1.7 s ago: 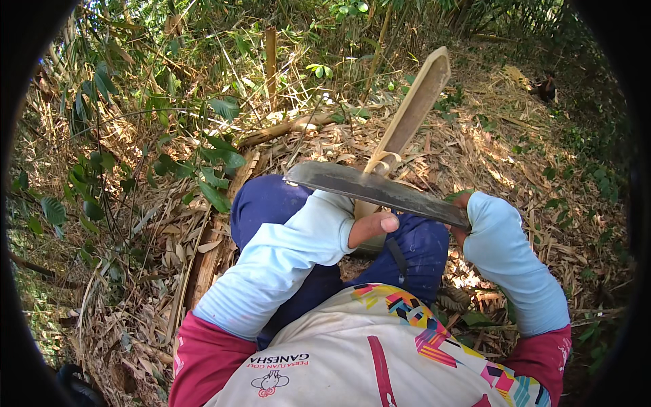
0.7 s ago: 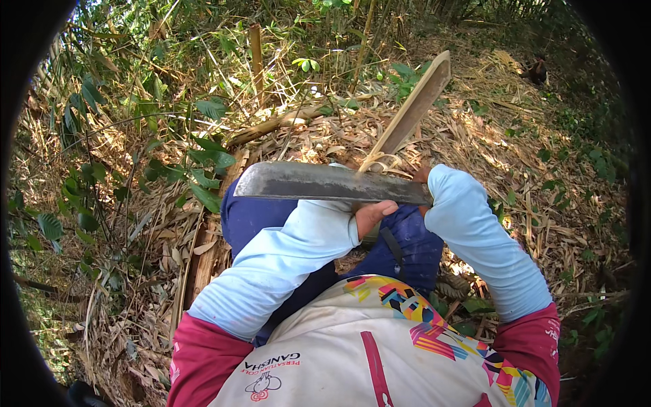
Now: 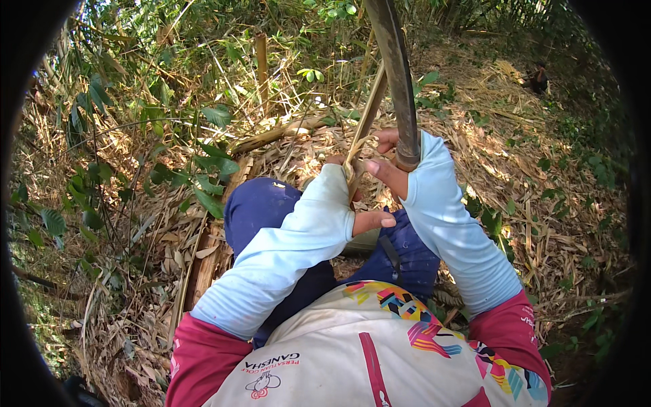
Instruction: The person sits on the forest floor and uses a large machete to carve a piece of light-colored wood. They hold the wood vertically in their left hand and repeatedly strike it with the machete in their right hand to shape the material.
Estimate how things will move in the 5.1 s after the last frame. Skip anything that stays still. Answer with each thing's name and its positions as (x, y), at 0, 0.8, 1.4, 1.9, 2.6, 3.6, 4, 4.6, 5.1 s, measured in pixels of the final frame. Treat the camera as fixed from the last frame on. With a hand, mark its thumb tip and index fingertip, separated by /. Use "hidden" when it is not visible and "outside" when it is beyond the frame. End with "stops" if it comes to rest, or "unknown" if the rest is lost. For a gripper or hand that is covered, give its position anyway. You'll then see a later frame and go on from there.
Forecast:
large machete: (397, 63) (442, 87) (460, 90) (330, 198) (324, 191) (397, 78) (382, 61) (443, 127) (399, 120)
carved light-colored wood piece: (360, 140) (359, 153) (355, 141) (377, 151) (378, 157) (361, 150) (358, 143) (348, 158) (339, 195)
left hand: (391, 225)/(352, 174) (387, 214)/(364, 174) (381, 211)/(357, 175) (381, 238)/(373, 191) (384, 217)/(362, 190) (386, 240)/(356, 164) (388, 222)/(360, 151) (365, 203)/(357, 172) (340, 244)/(355, 244)
right hand: (368, 164)/(382, 144) (365, 179)/(373, 179) (405, 184)/(411, 178) (417, 214)/(410, 190) (408, 218)/(400, 189) (383, 171)/(396, 163) (361, 159)/(368, 157) (427, 195)/(441, 176) (411, 187)/(406, 193)

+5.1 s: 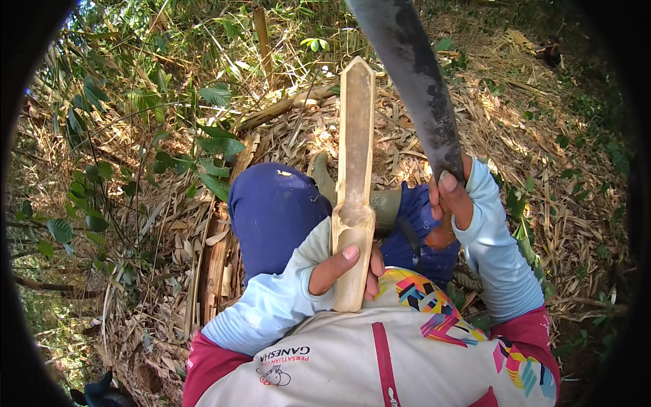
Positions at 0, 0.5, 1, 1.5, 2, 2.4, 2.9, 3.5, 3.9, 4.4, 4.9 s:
large machete: (422, 92) (304, 128) (291, 149) (297, 149) (298, 169) (301, 144) (299, 164) (303, 139) (299, 135) (291, 181) (290, 195)
left hand: (358, 244)/(374, 238) (313, 239)/(374, 246) (312, 238)/(368, 252) (316, 241)/(367, 256) (314, 241)/(369, 258) (314, 243)/(369, 261) (315, 241)/(369, 259) (315, 242)/(369, 254) (316, 247)/(368, 253) (319, 253)/(368, 258) (323, 251)/(367, 258)
right hand: (439, 174)/(431, 177) (371, 159)/(397, 176) (359, 161)/(391, 173) (367, 161)/(402, 173) (368, 176)/(407, 185) (372, 169)/(410, 180) (370, 184)/(407, 188) (374, 161)/(409, 174) (370, 162)/(402, 171) (364, 189)/(394, 188) (360, 195)/(397, 195)

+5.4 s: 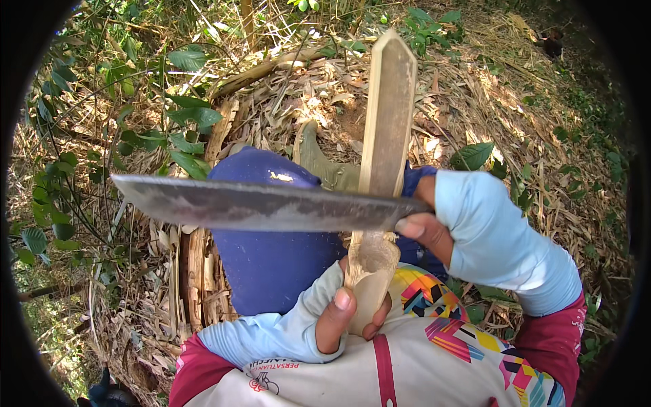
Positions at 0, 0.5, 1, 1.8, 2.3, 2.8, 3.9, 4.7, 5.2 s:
large machete: (295, 209) (299, 234) (323, 111) (361, 77) (430, 73) (335, 274) (369, 80) (285, 96) (344, 74)
carved light-colored wood piece: (380, 190) (386, 191) (378, 198) (369, 202) (376, 184) (375, 186) (350, 188) (353, 192) (350, 187)
left hand: (351, 292)/(390, 278) (354, 292)/(392, 279) (358, 286)/(384, 283) (357, 275)/(380, 268) (354, 282)/(386, 268) (347, 292)/(390, 283) (350, 299)/(365, 236) (374, 294)/(354, 219) (373, 294)/(352, 221)
right hand: (401, 227)/(439, 223) (408, 237)/(437, 224) (395, 239)/(416, 201) (387, 216)/(382, 185) (430, 215)/(427, 185) (438, 239)/(425, 222) (428, 236)/(432, 201) (372, 220)/(386, 197) (377, 220)/(384, 200)

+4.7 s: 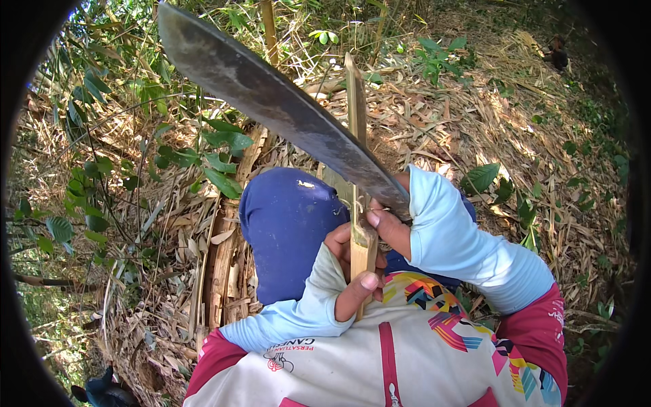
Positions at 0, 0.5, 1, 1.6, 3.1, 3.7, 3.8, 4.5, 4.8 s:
large machete: (310, 127) (351, 111) (331, 116) (392, 104) (468, 249) (481, 253) (478, 253) (470, 251) (468, 240)
carved light-colored wood piece: (360, 198) (358, 195) (360, 194) (358, 194) (359, 212) (374, 208) (370, 209) (363, 210) (357, 201)
left hand: (375, 275)/(362, 222) (375, 276)/(360, 223) (376, 271)/(363, 222) (360, 262)/(375, 231) (403, 315)/(378, 244) (399, 302)/(383, 240) (397, 299)/(381, 241) (388, 296)/(382, 237) (384, 272)/(376, 235)
right hand: (373, 216)/(384, 201) (376, 216)/(383, 203) (374, 209)/(377, 199) (372, 203)/(376, 202) (553, 238)/(533, 209) (567, 248)/(550, 211) (565, 252)/(548, 213) (557, 256)/(535, 215) (554, 256)/(534, 212)

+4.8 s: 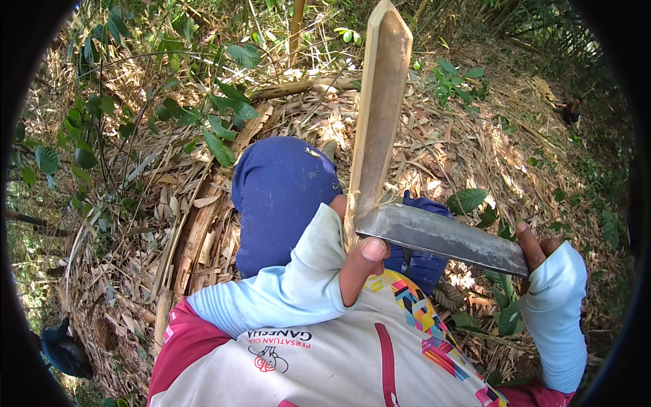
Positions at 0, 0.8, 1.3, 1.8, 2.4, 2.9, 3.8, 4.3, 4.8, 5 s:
large machete: (456, 240) (442, 225) (443, 218) (458, 180) (471, 168) (501, 159) (349, 121) (339, 137) (339, 130) (338, 130)
carved light-colored wood piece: (367, 173) (353, 159) (353, 155) (352, 156) (355, 165) (374, 171) (382, 179) (381, 183) stops
left hand: (383, 243)/(376, 212) (374, 203)/(364, 185) (379, 190)/(366, 186) (396, 200)/(366, 178) (363, 213)/(371, 194) (371, 217)/(386, 201) (384, 244)/(384, 238) (385, 246)/(383, 245) (387, 246)/(381, 250) (387, 246)/(379, 257)
right hand: (533, 270)/(521, 224) (518, 262)/(511, 231) (516, 270)/(516, 230) (509, 249)/(507, 224) (439, 227)/(443, 194) (474, 215)/(461, 202) (419, 155)/(445, 171) (411, 164)/(435, 175) stops

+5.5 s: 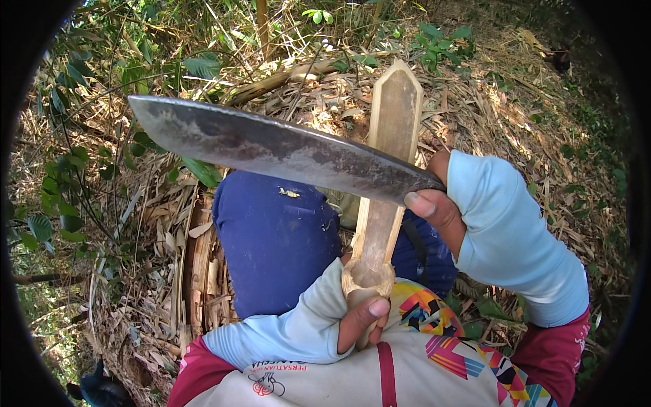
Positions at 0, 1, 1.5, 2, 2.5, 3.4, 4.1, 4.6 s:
large machete: (310, 157) (308, 182) (305, 203) (305, 225) (305, 216) (307, 116) (305, 135) (322, 142)
left hand: (389, 298)/(384, 294) (385, 300)/(379, 262) (387, 296)/(382, 289) (386, 294)/(379, 278) (388, 291)/(386, 254) (394, 326)/(385, 285) (397, 323)/(388, 293) (399, 321)/(382, 308)
right hand: (412, 197)/(446, 199) (413, 205)/(449, 213) (405, 228)/(440, 230) (405, 241)/(435, 234) (406, 251)/(434, 241) (429, 195)/(453, 204) (423, 199)/(444, 201) (427, 201)/(453, 207)

